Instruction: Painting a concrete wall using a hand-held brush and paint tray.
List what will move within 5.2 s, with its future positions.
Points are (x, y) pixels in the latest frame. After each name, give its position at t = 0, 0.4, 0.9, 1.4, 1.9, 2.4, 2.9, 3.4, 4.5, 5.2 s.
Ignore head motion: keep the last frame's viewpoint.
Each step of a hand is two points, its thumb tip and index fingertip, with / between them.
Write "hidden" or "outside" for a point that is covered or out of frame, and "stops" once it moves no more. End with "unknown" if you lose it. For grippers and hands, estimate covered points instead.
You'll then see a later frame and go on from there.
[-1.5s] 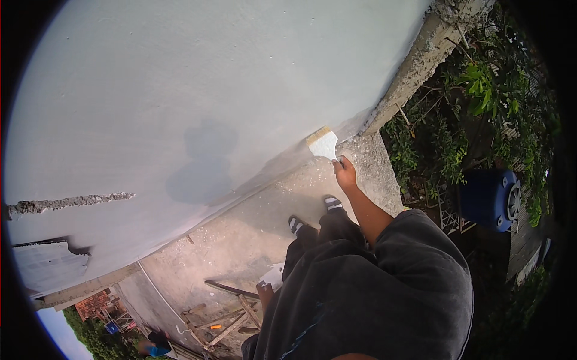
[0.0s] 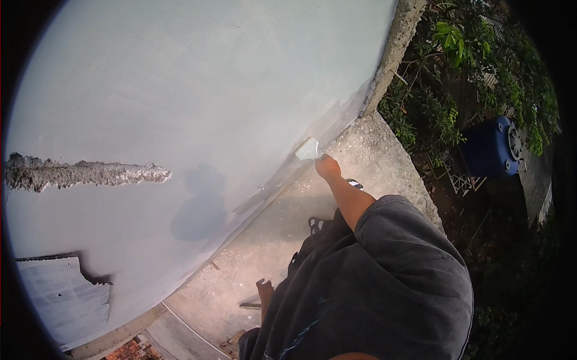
wide white paint brush: (309, 150) (310, 143) (307, 163) (316, 158) (305, 169) (294, 163) (305, 157) (361, 143) (343, 129) (289, 288)
left hand: (270, 282)/(262, 278) (269, 262)/(265, 258) (265, 273)/(259, 269) (269, 270)/(262, 266) (271, 274)/(265, 270) (266, 277)/(260, 274) (272, 273)/(268, 270) (286, 265)/(283, 263) (338, 265)/(334, 268) (383, 319)/(393, 319)
right hand: (318, 161)/(323, 160) (321, 160)/(327, 157) (314, 172)/(319, 170) (323, 167)/(327, 166) (314, 175)/(319, 174) (304, 175)/(308, 173) (313, 170)/(316, 170) (363, 153)/(364, 155) (354, 132)/(356, 134) (301, 278)/(302, 277)

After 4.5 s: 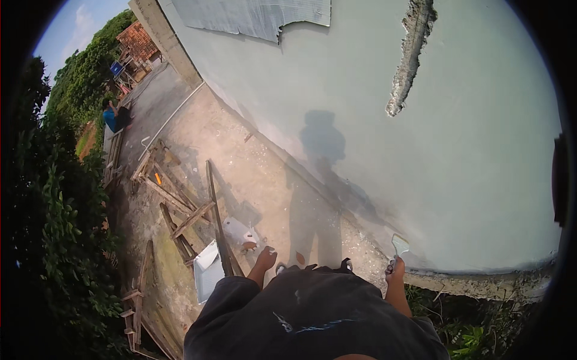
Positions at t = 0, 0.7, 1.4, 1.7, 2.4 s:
wide white paint brush: (399, 247) (262, 209) (248, 217) (239, 218) (227, 173)
square white paint tray: (210, 273) (205, 275) (215, 273) (213, 274) (200, 218)
left hand: (276, 254)/(271, 250) (211, 300)/(210, 309) (230, 290)/(227, 292) (223, 295)/(218, 295) (200, 248)/(196, 243)
right hand: (397, 256)/(396, 258) (276, 219)/(276, 220) (261, 226)/(261, 227) (251, 225)/(252, 226) (237, 178)/(241, 178)

